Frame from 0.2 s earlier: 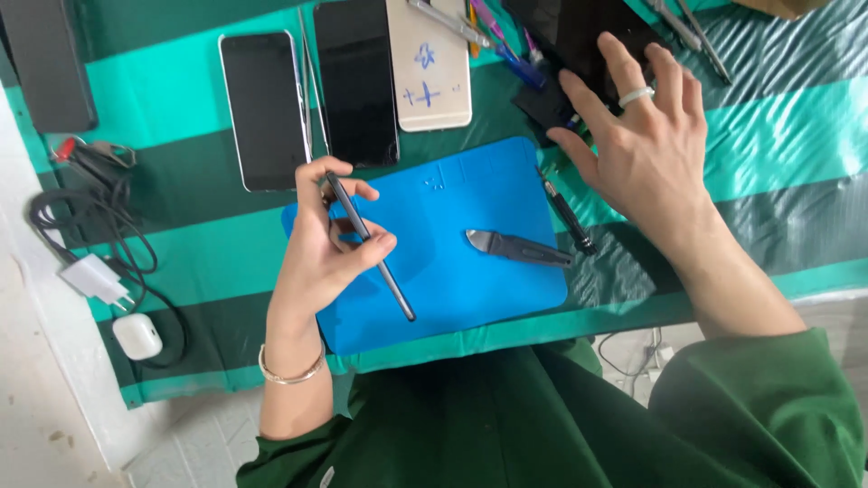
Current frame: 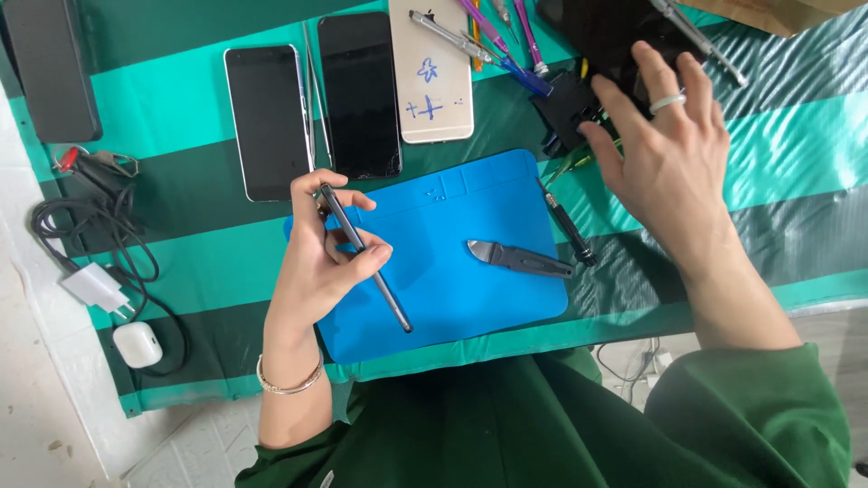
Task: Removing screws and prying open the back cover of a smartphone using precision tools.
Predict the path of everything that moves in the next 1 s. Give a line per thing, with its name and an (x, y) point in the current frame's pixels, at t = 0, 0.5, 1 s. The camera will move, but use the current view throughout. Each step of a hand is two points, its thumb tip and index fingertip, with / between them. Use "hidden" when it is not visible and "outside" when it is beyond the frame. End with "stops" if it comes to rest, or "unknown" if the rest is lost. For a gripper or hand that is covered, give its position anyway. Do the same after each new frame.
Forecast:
black tablet: (613, 35) (629, 18) (629, 18)
right hand: (586, 119)/(601, 80) (564, 81)/(570, 53) (525, 91)/(544, 74)

